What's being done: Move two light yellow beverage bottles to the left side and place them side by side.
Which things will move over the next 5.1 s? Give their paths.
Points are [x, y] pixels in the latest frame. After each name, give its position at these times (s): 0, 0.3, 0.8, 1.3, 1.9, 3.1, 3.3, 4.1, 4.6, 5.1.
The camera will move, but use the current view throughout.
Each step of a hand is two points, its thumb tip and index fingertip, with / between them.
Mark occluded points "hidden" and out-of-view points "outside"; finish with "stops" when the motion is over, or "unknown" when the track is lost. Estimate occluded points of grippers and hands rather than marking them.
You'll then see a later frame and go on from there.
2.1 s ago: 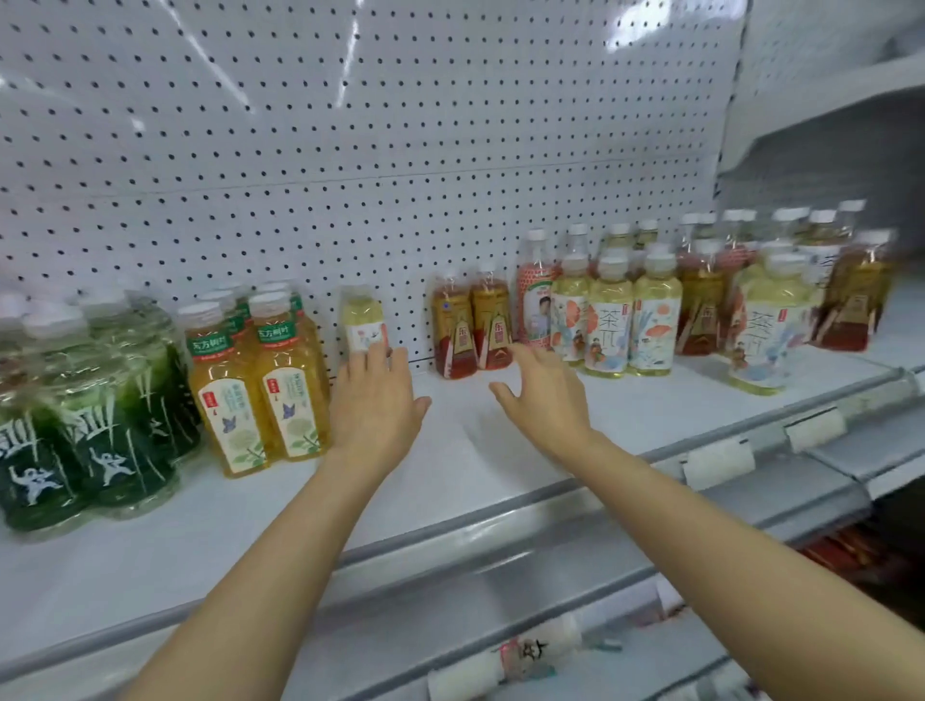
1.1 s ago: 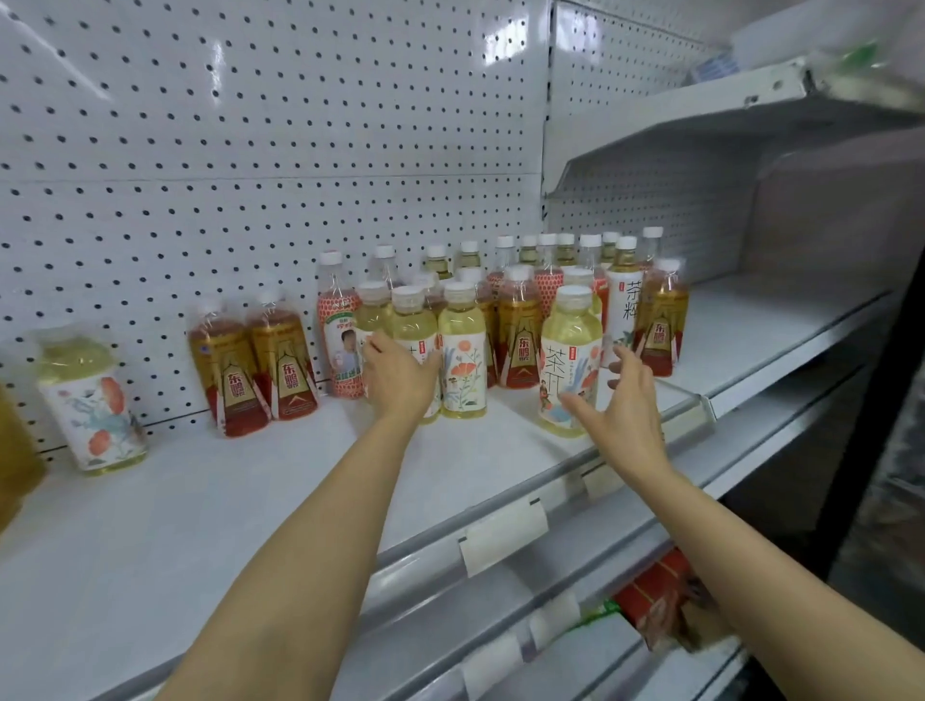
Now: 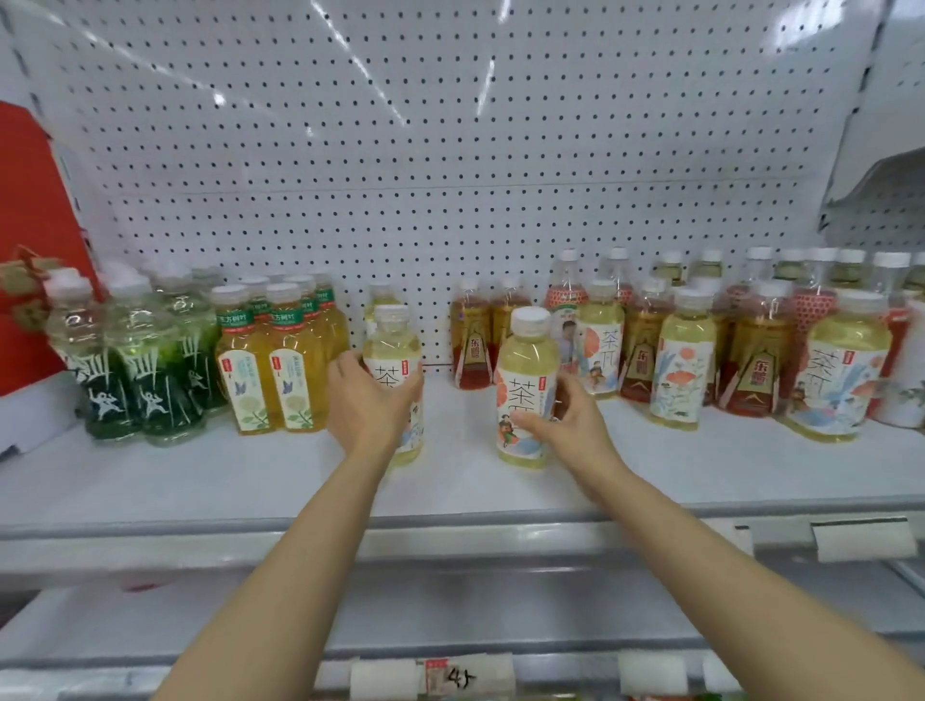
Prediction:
light yellow tea bottle: [393, 383] [346, 385] [342, 387] [350, 382] [372, 347] stops
light yellow tea bottle: [526, 387] [441, 370] [426, 357] [419, 339] [419, 332] stops
light yellow tea bottle: [600, 343] [600, 343] [600, 343] [600, 343] [600, 343] [600, 343] [597, 339] [569, 359] [449, 368] [425, 378]
light yellow tea bottle: [682, 361] [682, 361] [682, 361] [682, 361] [682, 361] [682, 361] [682, 361] [676, 359] [559, 375] [548, 378]
left hand: [423, 359]/[366, 356] [372, 361]/[317, 360] [373, 410]/[315, 391] [381, 419]/[326, 387] [403, 382]/[350, 364] [604, 362]/[557, 315] [621, 346]/[571, 325] [582, 340]/[546, 333] [462, 350]/[434, 334] [444, 377]/[411, 354]
right hand: [510, 418]/[534, 378] [426, 392]/[455, 360] [416, 384]/[438, 360] [402, 361]/[438, 355] [418, 358]/[436, 358] [676, 393]/[691, 374] [711, 391]/[731, 370] [646, 382]/[686, 364] [546, 410]/[563, 369] [502, 404]/[550, 371]

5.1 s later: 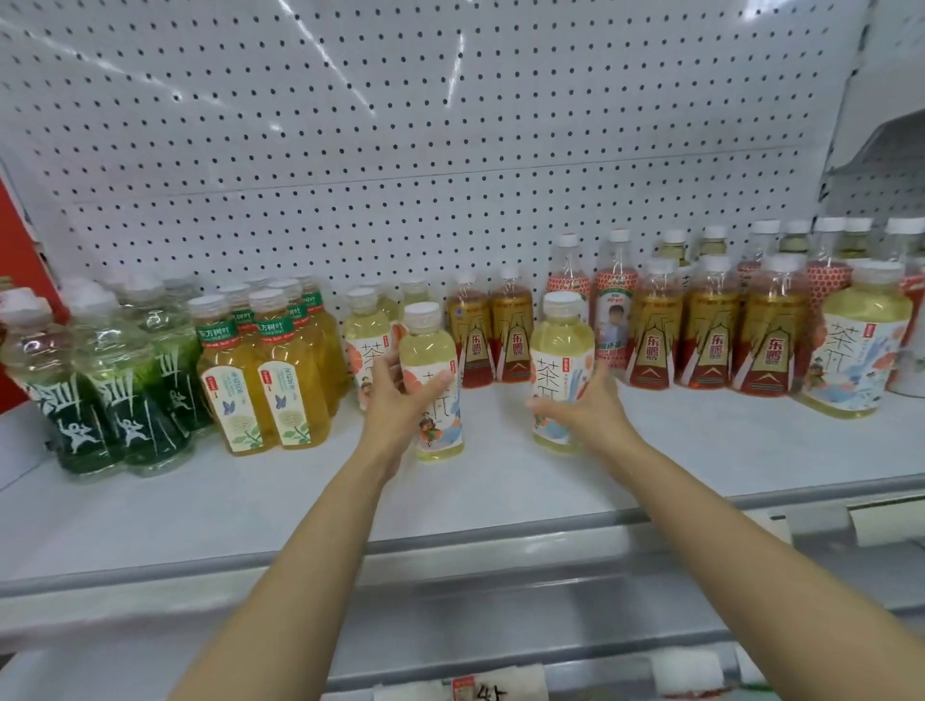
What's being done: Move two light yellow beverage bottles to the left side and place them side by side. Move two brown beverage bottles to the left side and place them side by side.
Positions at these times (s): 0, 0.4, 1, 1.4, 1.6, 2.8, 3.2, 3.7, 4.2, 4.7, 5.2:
light yellow tea bottle: [431, 383] [400, 383] [364, 368] [365, 366] [358, 374] stops
light yellow tea bottle: [561, 373] [513, 369] [423, 356] [421, 354] [425, 346] stops
light yellow tea bottle: [856, 343] [856, 343] [856, 343] [856, 343] [856, 343] [835, 345] [807, 356] [702, 365] [683, 373] [632, 370] [512, 376]
brown beverage bottle: outside outside outside outside outside outside outside outside outside [888, 359] [748, 367]
left hand: [451, 380]/[413, 357] [434, 393]/[375, 364] [390, 384]/[343, 366] [392, 386]/[344, 367] [411, 378]/[346, 310] [891, 342]/[823, 317] [888, 354]/[801, 332] [760, 336]/[688, 318] [747, 399]/[682, 356] [692, 387]/[625, 350] [562, 388]/[495, 368]
right hand: [515, 405]/[561, 365] [489, 394]/[518, 365] [406, 380]/[429, 349] [409, 379]/[429, 355] [433, 372]/[459, 348] outside outside outside outside [872, 369]/outside [729, 382]/[776, 332]

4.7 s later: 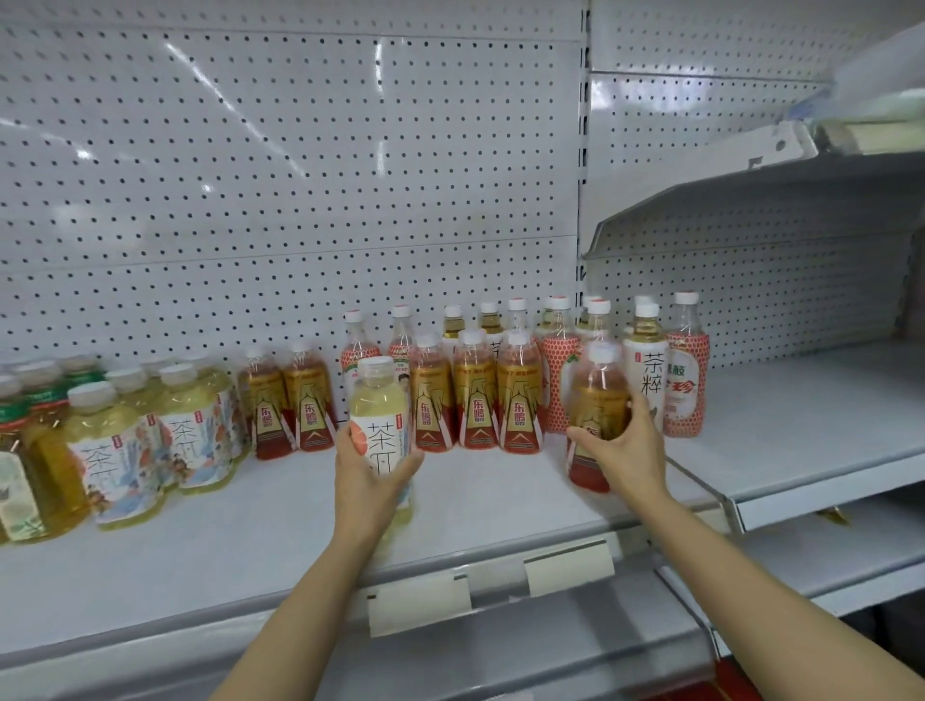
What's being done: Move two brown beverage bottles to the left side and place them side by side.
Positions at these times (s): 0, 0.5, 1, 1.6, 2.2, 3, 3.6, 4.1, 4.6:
light yellow tea bottle: [382, 438] [265, 451] [176, 447] [153, 449] [165, 454] stops
brown beverage bottle: [597, 418] [472, 432] [393, 436] [376, 436] [366, 436] [259, 439] [258, 427] [260, 416] [252, 413]
brown beverage bottle: [432, 395] [432, 395] [432, 395] [432, 395] [432, 395] [413, 397] [318, 416] [309, 411] [297, 409]
left hand: [420, 453]/[365, 421] [308, 461]/[249, 443] [222, 468]/[138, 451] [230, 447]/[143, 401] [395, 423]/[352, 383] [286, 426]/[233, 391] [287, 454]/[233, 448] [284, 444]/[230, 440] [293, 443]/[217, 424]
right hand: [564, 430]/[612, 387] [443, 448]/[488, 400] [366, 451]/[413, 403] [348, 453]/[391, 403] [398, 434]/[438, 395] [397, 346]/[423, 330] [304, 422]/[348, 373] [300, 445]/[336, 417] [297, 443]/[335, 423]

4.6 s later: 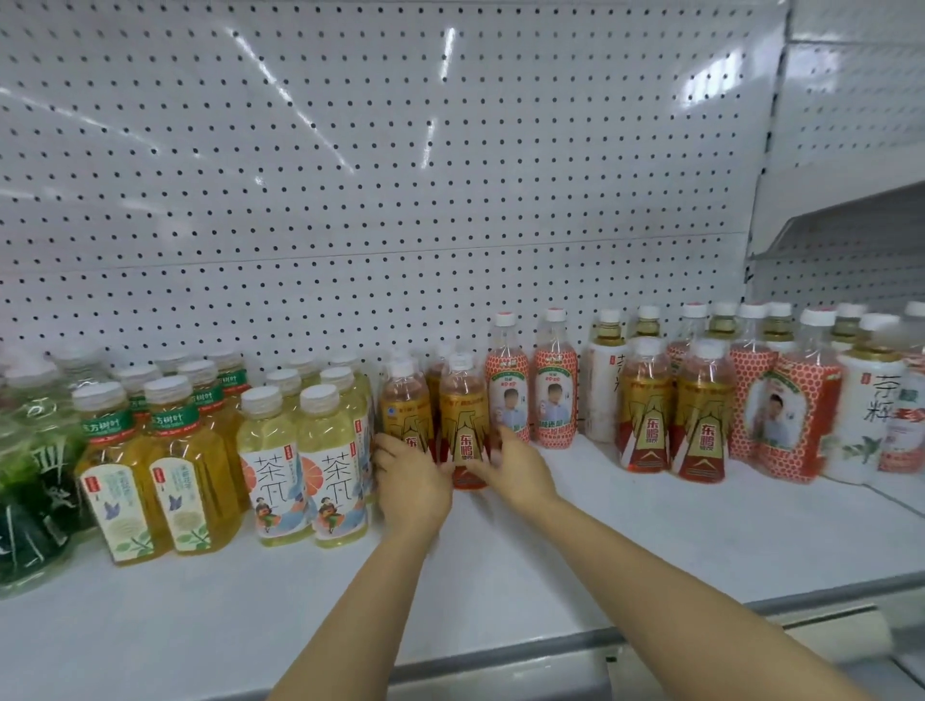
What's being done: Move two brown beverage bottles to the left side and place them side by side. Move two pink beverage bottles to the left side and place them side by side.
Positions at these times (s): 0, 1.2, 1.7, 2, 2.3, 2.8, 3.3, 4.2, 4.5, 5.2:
brown beverage bottle: [464, 422] [481, 413] [481, 413] [481, 413] [481, 413] hidden hidden hidden hidden hidden
brown beverage bottle: [645, 406] [645, 409] [574, 443] [493, 452] [421, 465] [408, 451] [408, 439] [415, 453] stops
brown beverage bottle: [702, 412] [704, 411] [693, 413] [621, 438] [527, 457] [473, 450] stops
pink beverage bottle: [688, 340] [688, 340] [688, 340] [688, 340] [688, 340] [688, 340] [688, 340] [688, 340] [707, 382] [645, 408]
left hand: [453, 459]/[372, 433] [672, 409]/[639, 393] [597, 439]/[554, 409] [513, 446]/[477, 418] [445, 458]/[398, 428] [435, 471]/[373, 441] [438, 469]/[368, 427] [728, 378]/[682, 344] [706, 321]/[660, 319] [625, 318]/[626, 328]
right hand: [458, 459]/[488, 437] [700, 438]/[743, 389] [664, 435]/[719, 412] [592, 462]/[638, 437] [496, 486]/[545, 448] [448, 478]/[491, 450] [456, 477]/[495, 450] [818, 422]/[842, 396] [825, 394]/[847, 366] [798, 325]/[812, 323]

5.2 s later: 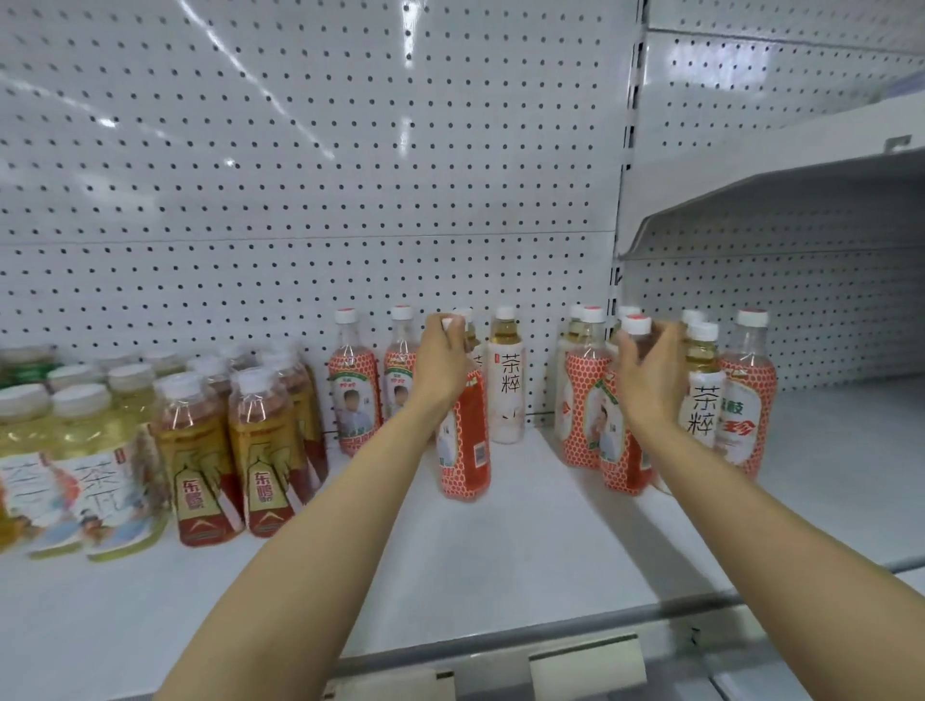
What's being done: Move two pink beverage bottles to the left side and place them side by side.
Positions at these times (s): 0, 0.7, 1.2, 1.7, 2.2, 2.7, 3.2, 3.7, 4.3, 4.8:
pink beverage bottle: [462, 415] [368, 421] [363, 416] [349, 406] [344, 401] [364, 405] [364, 405] [364, 405] [364, 405] hidden
pink beverage bottle: [627, 409] [454, 426] [451, 424] [408, 404] [405, 396] stops
pink beverage bottle: [585, 390] [585, 390] [585, 390] [585, 390] [585, 390] [585, 390] [587, 391] [512, 425] [363, 441] [355, 435]
pink beverage bottle: [744, 397] [744, 397] [744, 397] [744, 397] [744, 397] [744, 397] [744, 397] [737, 398] [697, 432] [439, 443]
left hand: [453, 318]/[460, 329] [378, 328]/[358, 327] [393, 446]/[340, 420] [381, 438]/[329, 434] [406, 448]/[327, 412] [556, 424]/[520, 383] [620, 409]/[567, 388] [547, 437]/[482, 422] [414, 453]/[331, 450] [392, 504]/[337, 484]
right hand: [624, 330]/[642, 329] [458, 341]/[456, 339] [410, 448]/[459, 394] [379, 430]/[419, 395] [406, 431]/[444, 407] [601, 432]/[624, 403] [739, 444]/[780, 417] [707, 419]/[747, 404] [670, 471]/[705, 433] [421, 483]/[455, 435]

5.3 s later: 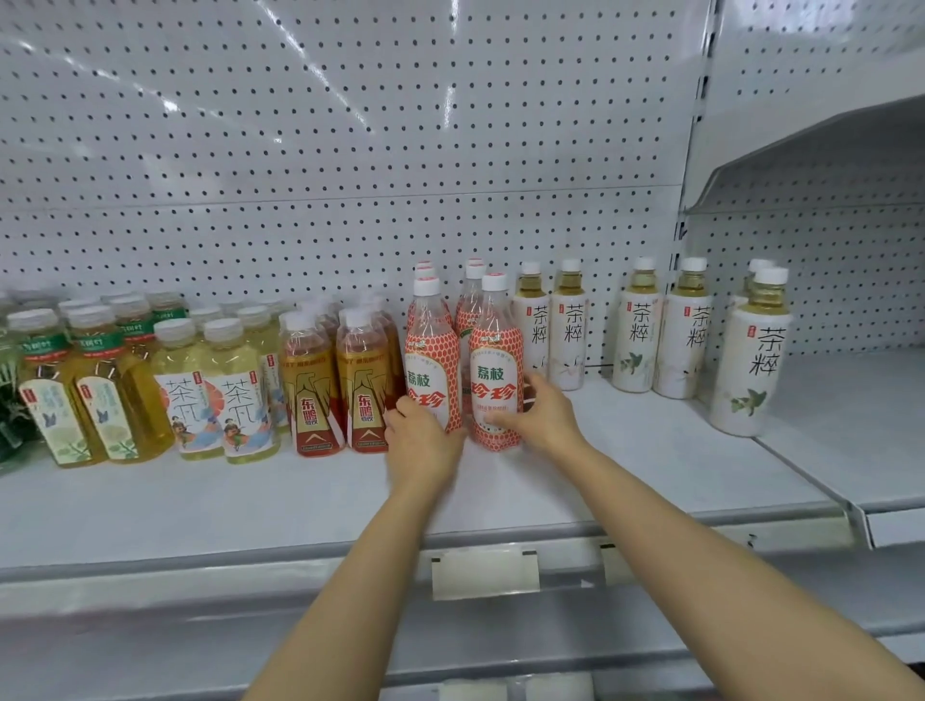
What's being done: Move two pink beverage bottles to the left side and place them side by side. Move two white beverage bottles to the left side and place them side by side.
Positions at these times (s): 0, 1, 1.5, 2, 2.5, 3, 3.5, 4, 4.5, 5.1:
white-label tea bottle: [636, 328] [636, 328] [636, 328] [636, 328] [631, 332] [538, 345] stops
white-label tea bottle: [752, 354] [752, 354] [752, 354] [759, 354] [747, 352] [643, 341] [612, 325] [650, 311] stops
white-label tea bottle: [746, 293] [746, 293] [746, 293] [746, 293] [746, 293] [746, 293] [746, 293] [746, 293] [763, 332] [760, 337]
left hand: [466, 425]/[414, 407] [533, 423]/[503, 371] [674, 372]/[637, 342] [664, 317]/[622, 306] [654, 331]/[623, 327] [557, 347]/[527, 342] [554, 358]/[522, 346] [637, 349]/[619, 303] [694, 344]/[650, 328] [702, 354]/[658, 336]
right hand: [484, 418]/[511, 377] [569, 405]/[598, 368] [741, 388]/[782, 361] [724, 369]/[771, 346] [711, 378]/[745, 351] [600, 365]/[627, 343] [568, 354]/[594, 339] [642, 362]/[663, 338] [744, 368]/[782, 340] [728, 371]/[756, 354]

